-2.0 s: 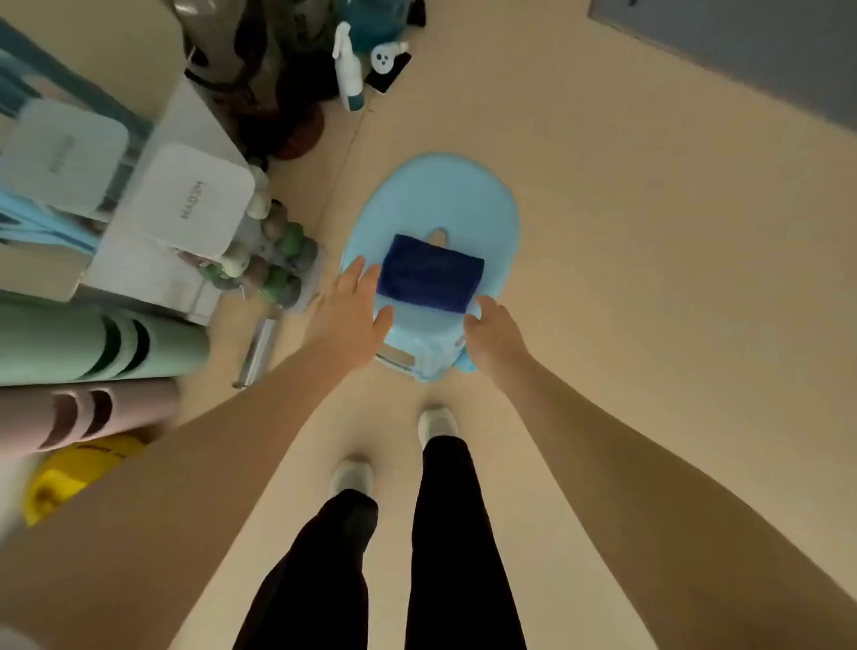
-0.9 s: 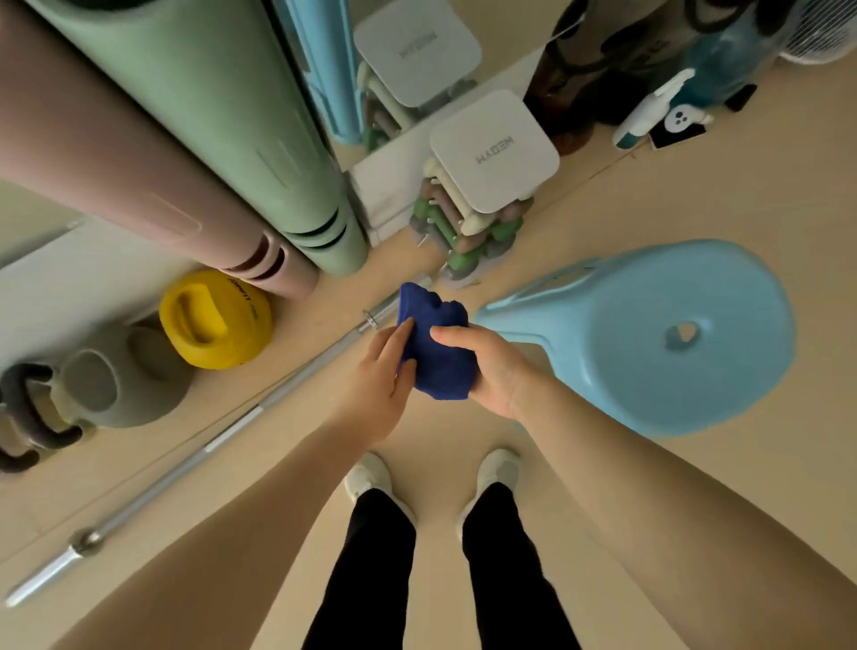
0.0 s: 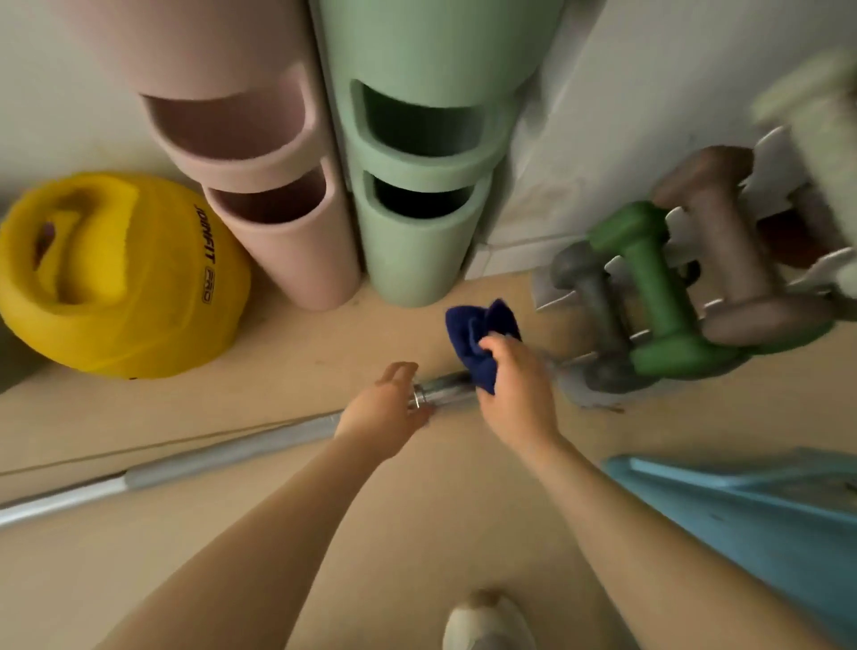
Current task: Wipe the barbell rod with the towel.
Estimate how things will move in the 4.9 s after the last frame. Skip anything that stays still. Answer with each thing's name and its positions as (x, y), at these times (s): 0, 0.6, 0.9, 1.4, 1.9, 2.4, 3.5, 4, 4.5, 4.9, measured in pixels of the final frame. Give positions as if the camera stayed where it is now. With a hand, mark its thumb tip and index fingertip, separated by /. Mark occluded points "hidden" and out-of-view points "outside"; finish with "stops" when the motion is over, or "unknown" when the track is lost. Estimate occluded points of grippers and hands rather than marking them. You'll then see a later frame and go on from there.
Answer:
dark blue towel: (481, 339) (452, 380) (507, 358) (483, 374) (453, 378) (485, 346) (540, 386) (510, 401) (446, 376) (441, 384)
silver barbell rod: (62, 499) (62, 499) (58, 499) (59, 500) (52, 494) (54, 473) (66, 510) (60, 513) (69, 511) (72, 513)
left hand: (430, 404)/(417, 361) (432, 416)/(415, 354) (429, 415)/(421, 362) (428, 414)/(416, 358) (427, 405)/(409, 358) (413, 368)/(400, 342) (431, 420)/(417, 365) stops
right hand: (477, 393)/(478, 353) (430, 420)/(432, 380) (483, 389)/(488, 340) (477, 436)/(468, 372) (460, 430)/(444, 368) (488, 391)/(484, 329) (524, 408)/(544, 387) (498, 397)/(490, 392) (456, 399)/(445, 360) (463, 388)/(449, 358)

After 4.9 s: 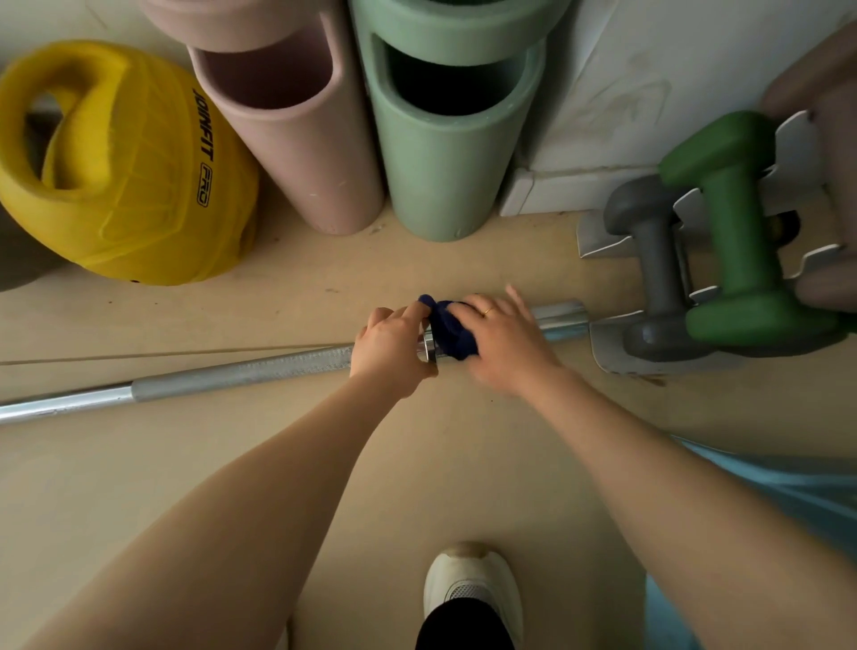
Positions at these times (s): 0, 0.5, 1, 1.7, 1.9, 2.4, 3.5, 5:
dark blue towel: (453, 327) (458, 327) (449, 295) (386, 333) (417, 297) (420, 312) (409, 331) (377, 318)
silver barbell rod: (64, 403) (55, 405) (37, 407) (29, 406) (27, 397) (33, 402) (41, 386) (3, 413)
left hand: (437, 360)/(427, 305) (433, 362)/(423, 309) (363, 369)/(335, 301) (310, 394)/(303, 372) (304, 361)/(300, 345) (309, 385)/(303, 359) (301, 364)/(299, 345) (308, 406)/(303, 376)
right hand: (476, 334)/(466, 300) (468, 370)/(455, 320) (432, 295)/(439, 284) (391, 329)/(392, 335) (430, 295)/(417, 290) (418, 292)/(411, 300) (420, 355)/(432, 362) (372, 340)/(360, 312)

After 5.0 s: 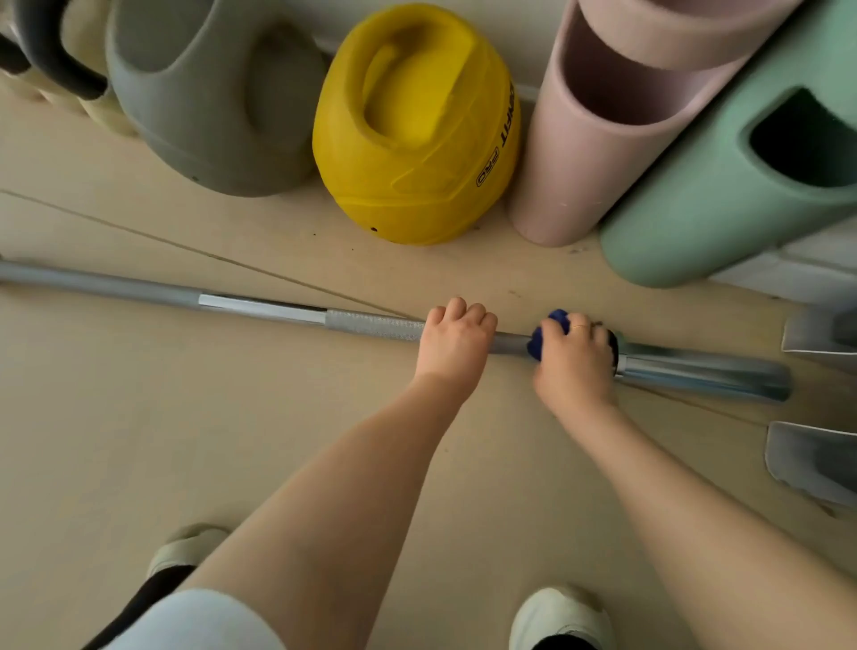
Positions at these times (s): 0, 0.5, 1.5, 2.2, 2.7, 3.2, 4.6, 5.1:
dark blue towel: (562, 336) (531, 329) (520, 317) (455, 301) (396, 287) (388, 282) (410, 312) (587, 339)
silver barbell rod: (262, 310) (264, 295) (265, 291) (264, 286) (268, 272) (271, 268) (258, 311) (253, 311)
left hand: (465, 394)/(475, 366) (467, 321)/(480, 310) (349, 341)/(360, 319) (353, 328)/(361, 310) (352, 280)/(373, 275) (359, 269)/(380, 259) (321, 328)/(334, 319) (321, 328)/(334, 317)
right hand: (551, 356)/(544, 325) (545, 341)/(525, 305) (528, 341)/(523, 297) (434, 328)/(434, 284) (388, 311)/(379, 271) (383, 314)/(375, 267) (430, 331)/(423, 309) (584, 359)/(574, 329)

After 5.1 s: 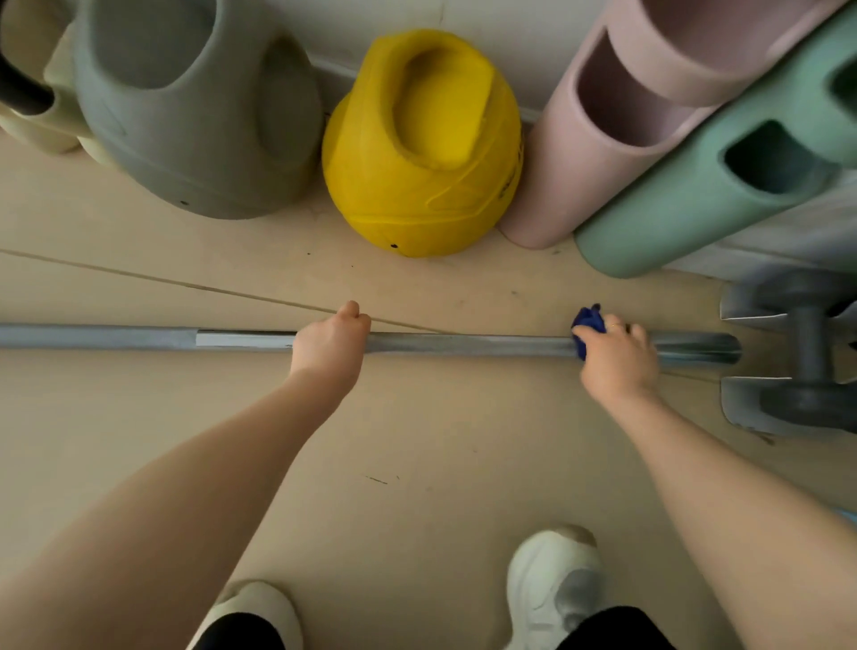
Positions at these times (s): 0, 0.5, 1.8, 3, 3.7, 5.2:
dark blue towel: (589, 330) (408, 304) (355, 299) (321, 289) (260, 309) (328, 270)
silver barbell rod: (261, 340) (266, 309) (280, 311) (277, 305) (279, 305) (280, 274)
left hand: (336, 350)/(348, 337) (340, 321)/(353, 284) (170, 340)/(178, 317) (188, 302)/(200, 284) (185, 299)/(199, 284) (186, 260)/(198, 269)
right hand: (590, 347)/(574, 321) (432, 318)/(415, 284) (345, 322)/(346, 286) (317, 313)/(319, 280) (270, 348)/(248, 304) (312, 309)/(326, 254)

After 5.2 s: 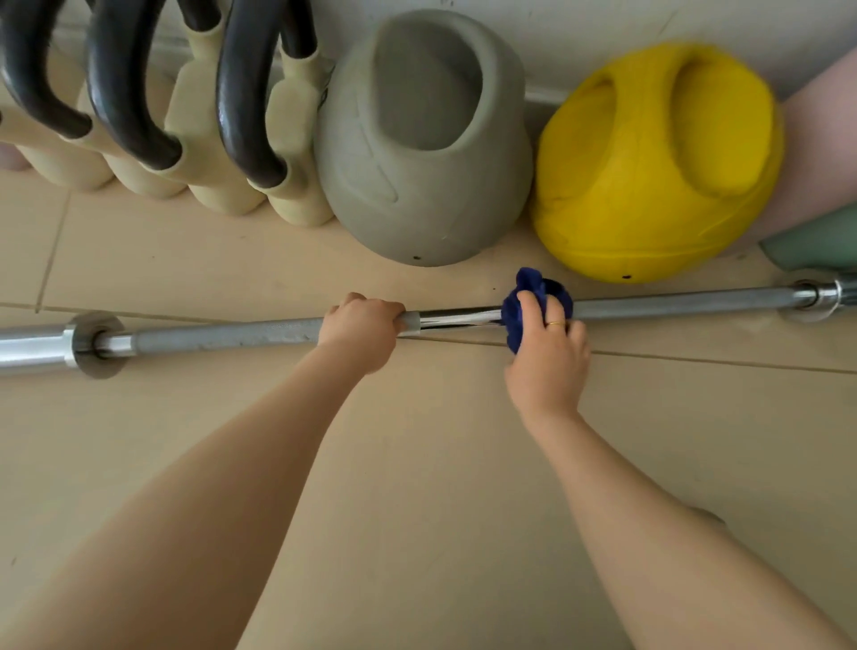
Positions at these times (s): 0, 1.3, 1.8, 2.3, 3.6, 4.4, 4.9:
dark blue towel: (536, 307) (524, 370) (541, 367) (477, 351) (419, 388) (410, 345) (406, 355)
silver barbell rod: (485, 316) (496, 391) (498, 384) (497, 367) (479, 390) (503, 356) (513, 358)
left hand: (393, 312)/(394, 319) (373, 441)/(400, 408) (372, 437)/(397, 406) (379, 377)/(404, 344) (267, 451)/(294, 380) (271, 425)/(289, 349) (273, 423)/(293, 351)
right hand: (519, 348)/(533, 291) (525, 399)/(518, 351) (546, 401)/(544, 350) (473, 373)/(463, 331) (425, 407)/(406, 364) (425, 347)/(413, 325) (397, 360)/(388, 337)

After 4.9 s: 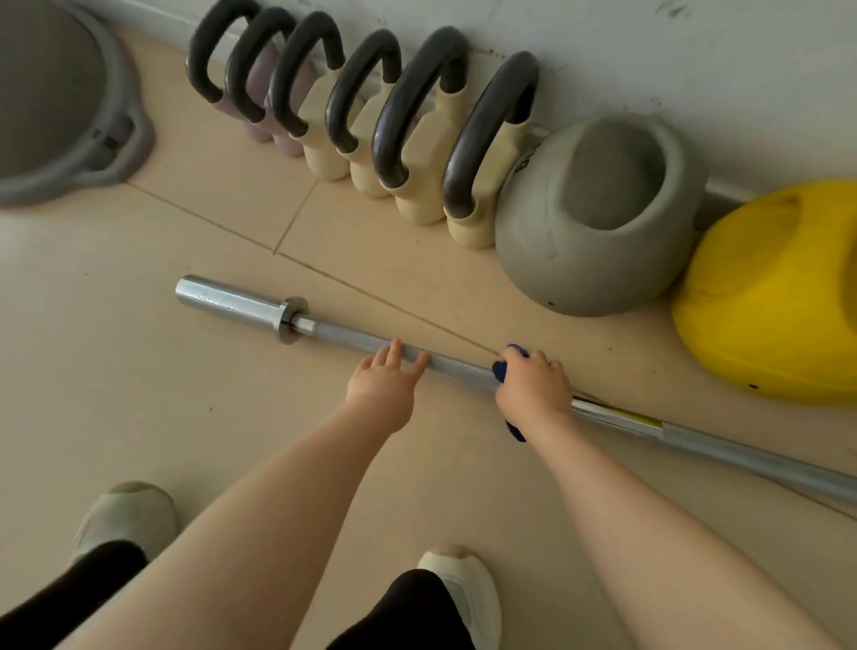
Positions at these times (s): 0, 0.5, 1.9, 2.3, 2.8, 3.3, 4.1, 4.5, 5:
dark blue towel: (512, 377) (501, 358) (366, 335) (323, 326) (324, 319) (323, 311) (391, 307) (427, 310) (501, 339)
silver barbell rod: (607, 415) (600, 400) (546, 395) (525, 389) (506, 377) (523, 373) (550, 357) (561, 353) (571, 359)
left hand: (396, 387)/(426, 340) (394, 373)/(432, 326) (300, 335)/(315, 305) (279, 372)/(302, 320) (287, 363)/(297, 316) (307, 311)/(317, 273) (327, 334)/(355, 298) (335, 336)/(355, 282) (377, 337)/(417, 299)
right hand: (502, 378)/(501, 356) (489, 377)/(489, 348) (375, 350)/(369, 329) (324, 339)/(326, 314) (319, 330)/(324, 307) (323, 336)/(325, 316) (371, 347)/(377, 314) (411, 333)/(421, 300) (504, 381)/(515, 331)

